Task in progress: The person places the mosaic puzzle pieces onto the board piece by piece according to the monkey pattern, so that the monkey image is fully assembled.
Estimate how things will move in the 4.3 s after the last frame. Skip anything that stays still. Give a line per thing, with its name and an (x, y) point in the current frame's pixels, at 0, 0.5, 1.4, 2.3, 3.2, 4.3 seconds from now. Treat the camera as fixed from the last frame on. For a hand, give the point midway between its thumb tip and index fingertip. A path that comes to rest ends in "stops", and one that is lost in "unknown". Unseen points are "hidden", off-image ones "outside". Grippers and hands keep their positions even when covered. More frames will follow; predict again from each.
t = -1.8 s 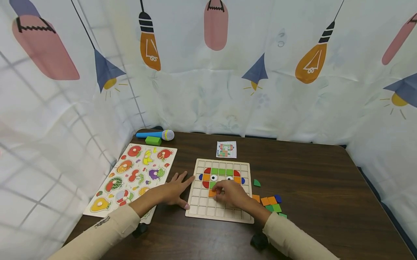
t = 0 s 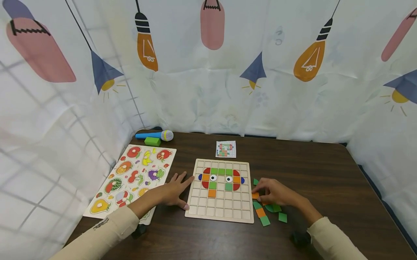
orange square tile: (255, 196) (255, 195) (256, 193) (247, 192) (224, 196) (220, 194)
right hand: (249, 198) (249, 197) (249, 196) (238, 195) (216, 201) (213, 198)

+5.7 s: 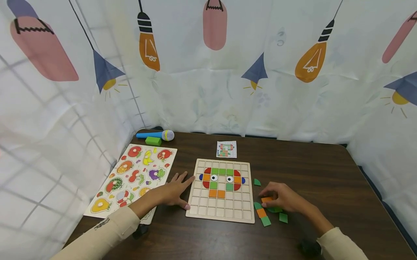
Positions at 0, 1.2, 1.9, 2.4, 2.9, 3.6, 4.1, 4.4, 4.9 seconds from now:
orange square tile: (266, 200) (263, 198) (263, 198) (257, 194) (243, 196) (228, 204) (222, 204) stops
right hand: (255, 203) (253, 201) (252, 200) (245, 199) (233, 202) (220, 207) (214, 208) stops

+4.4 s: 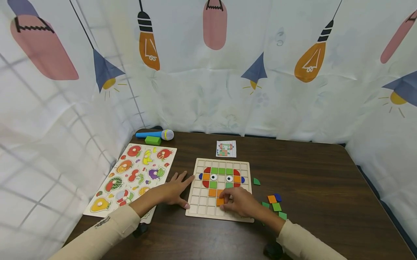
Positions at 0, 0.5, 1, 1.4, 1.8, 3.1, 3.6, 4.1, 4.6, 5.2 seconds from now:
orange square tile: (272, 199) (272, 199) (272, 199) hidden hidden (270, 195) (270, 193) (257, 192) (234, 206) (223, 211)
right hand: (214, 206) (215, 205) (222, 201) (238, 199) (253, 200) (262, 198) (259, 195) (248, 196) (227, 209) (215, 215)

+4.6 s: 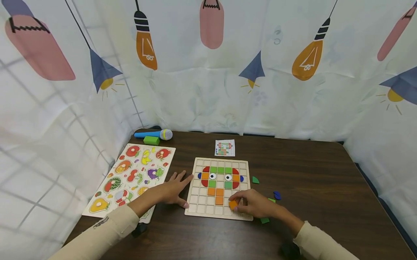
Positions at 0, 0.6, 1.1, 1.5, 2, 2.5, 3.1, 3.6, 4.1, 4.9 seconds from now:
orange square tile: (233, 205) (222, 210) (219, 208) stops
right hand: (226, 208) (214, 214) (212, 213) (214, 213) (213, 212) (224, 201) (250, 201) (258, 218) (258, 224) (253, 223)

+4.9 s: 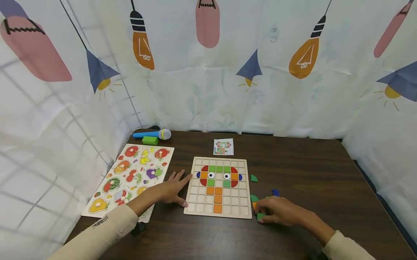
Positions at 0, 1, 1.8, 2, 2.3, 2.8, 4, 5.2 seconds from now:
green square tile: (261, 216) (224, 198) (210, 198) stops
green square tile: (280, 211) (280, 211) (280, 211) (280, 211) (280, 211) hidden (279, 211) (266, 204)
right hand: (252, 221) (216, 203) (202, 202) (203, 202) (203, 201) (223, 194) (273, 213) (256, 209)

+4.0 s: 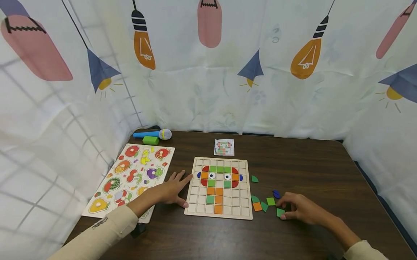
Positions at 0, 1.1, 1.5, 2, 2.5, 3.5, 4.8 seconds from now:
green square tile: (280, 212) (266, 205) (247, 205) (226, 204) (213, 205) (209, 208) (209, 208)
right hand: (274, 214) (257, 210) (237, 209) (218, 207) (205, 209) (202, 212) (243, 184)

